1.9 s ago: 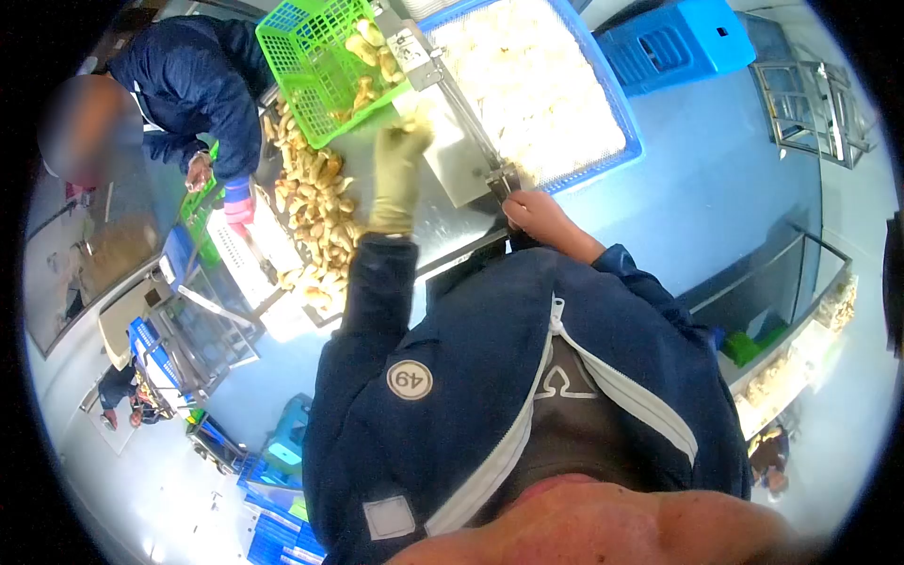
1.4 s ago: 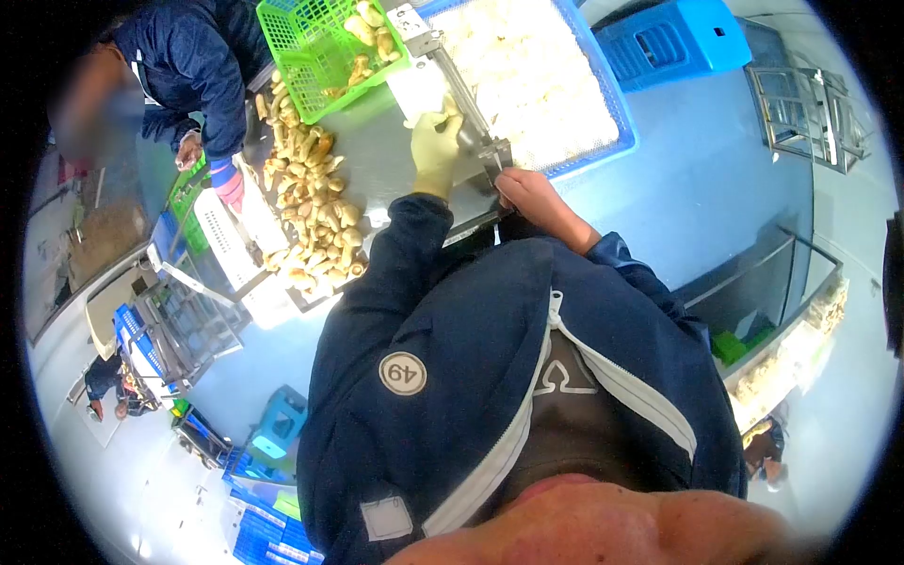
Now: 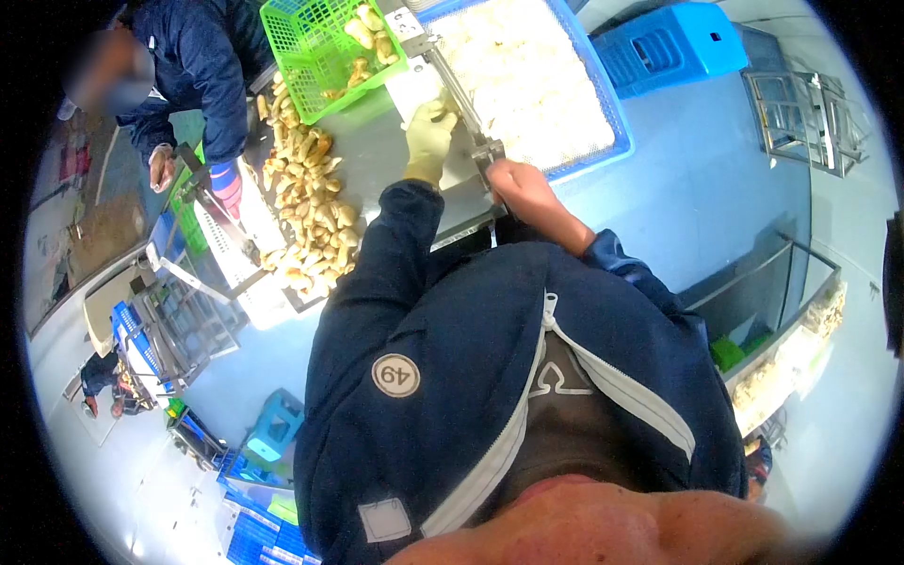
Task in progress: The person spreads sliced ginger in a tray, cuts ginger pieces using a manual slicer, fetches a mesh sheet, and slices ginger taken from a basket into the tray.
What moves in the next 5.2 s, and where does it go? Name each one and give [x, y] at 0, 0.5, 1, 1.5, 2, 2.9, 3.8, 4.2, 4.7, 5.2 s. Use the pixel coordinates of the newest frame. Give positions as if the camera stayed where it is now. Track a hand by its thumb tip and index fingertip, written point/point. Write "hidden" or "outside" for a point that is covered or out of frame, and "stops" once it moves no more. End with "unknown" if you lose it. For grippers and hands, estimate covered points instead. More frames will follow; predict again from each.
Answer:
ginger piece: [359, 66] [359, 66] [359, 66] [359, 66] [359, 66] [359, 66] [377, 73] [387, 76] [445, 104] [443, 99]
left hand: [452, 113]/[444, 105] [450, 113]/[444, 104] [454, 112]/[448, 104] [455, 111]/[448, 105] [451, 110]/[449, 101] [453, 102]/[452, 95] [366, 54]/[356, 53] [389, 82]/[392, 81] [447, 110]/[444, 110] [451, 106]/[443, 95]
right hand: [493, 172]/[497, 190] [493, 181]/[497, 192] [496, 186]/[499, 197] [496, 184]/[501, 197] [496, 170]/[500, 192] [496, 192]/[499, 194] [497, 188]/[498, 196] stops

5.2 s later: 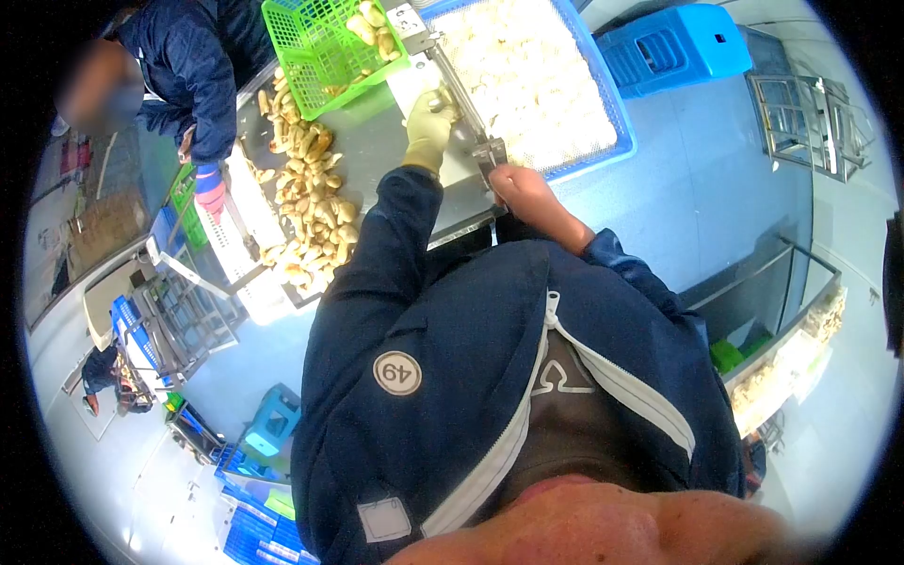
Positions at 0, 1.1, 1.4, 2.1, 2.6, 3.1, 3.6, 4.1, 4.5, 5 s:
ginger piece: [362, 75] [362, 75] [362, 75] [362, 75] [362, 75] [362, 75] [362, 75] [362, 75] [369, 74] [381, 74]
left hand: [453, 104]/[445, 92] [453, 104]/[450, 90] [452, 104]/[449, 92] [457, 102]/[451, 90] [445, 107]/[435, 92] [458, 94]/[454, 88] [457, 98]/[449, 95] [462, 80]/[465, 74] [367, 60]/[354, 59] [368, 66]/[360, 57]

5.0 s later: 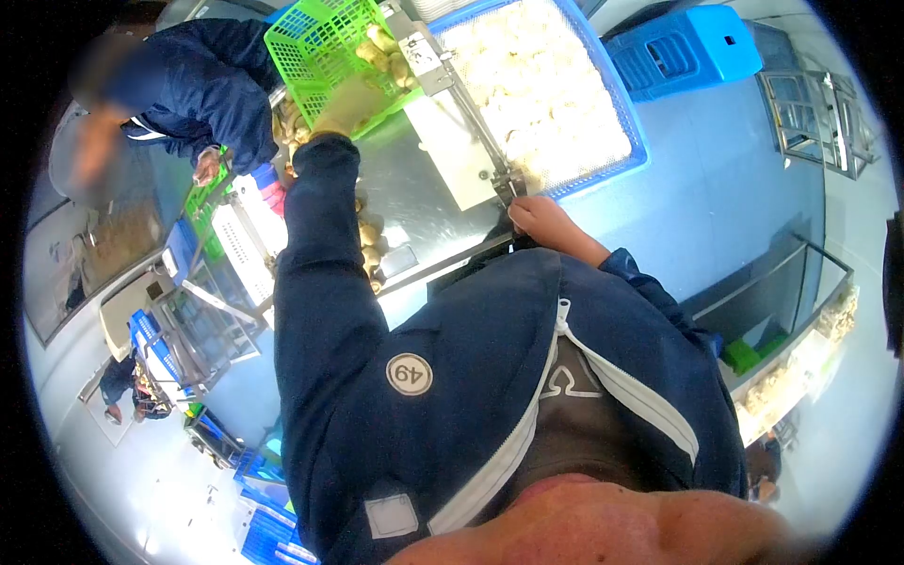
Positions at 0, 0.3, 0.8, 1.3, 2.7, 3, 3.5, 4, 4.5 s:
ginger piece: [396, 103] [405, 104] [467, 135] [463, 123] [467, 127] [466, 126] [463, 126] [462, 123] hidden
left hand: [381, 90]/[372, 79] [416, 107]/[412, 98] [471, 140]/[460, 128] [470, 132]/[459, 126] [474, 134]/[468, 124] [469, 130]/[467, 123] [468, 129]/[462, 129] [469, 124]/[466, 119] [468, 111]/[467, 102]

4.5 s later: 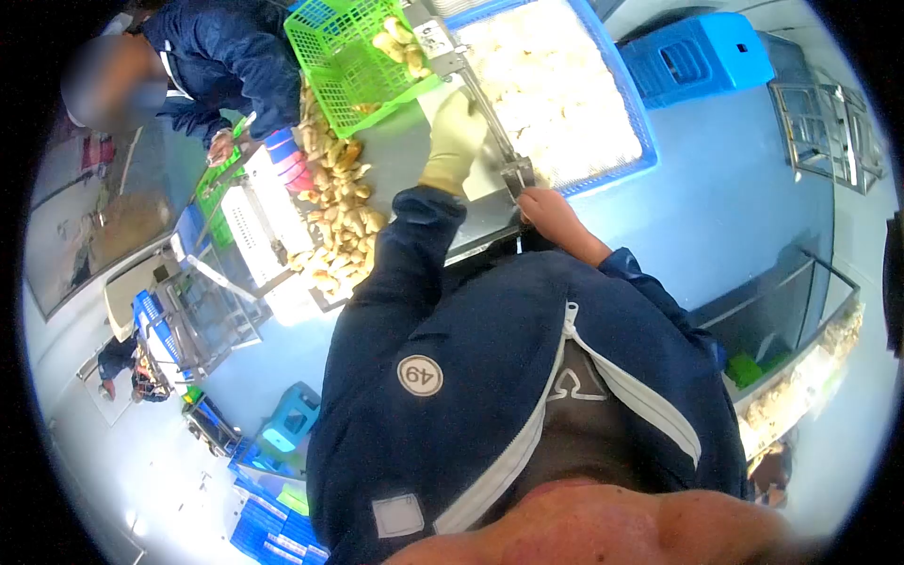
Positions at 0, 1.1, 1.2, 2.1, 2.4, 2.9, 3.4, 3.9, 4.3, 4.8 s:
ginger piece: [366, 107] [359, 69] [359, 66] [477, 125] stops
left hand: [480, 102]/[478, 93] [375, 80]/[373, 71] [373, 64]/[363, 54] [477, 131]/[470, 127] [488, 136]/[476, 128] stops
right hand: [523, 212]/[527, 208] [522, 200]/[526, 208] stops

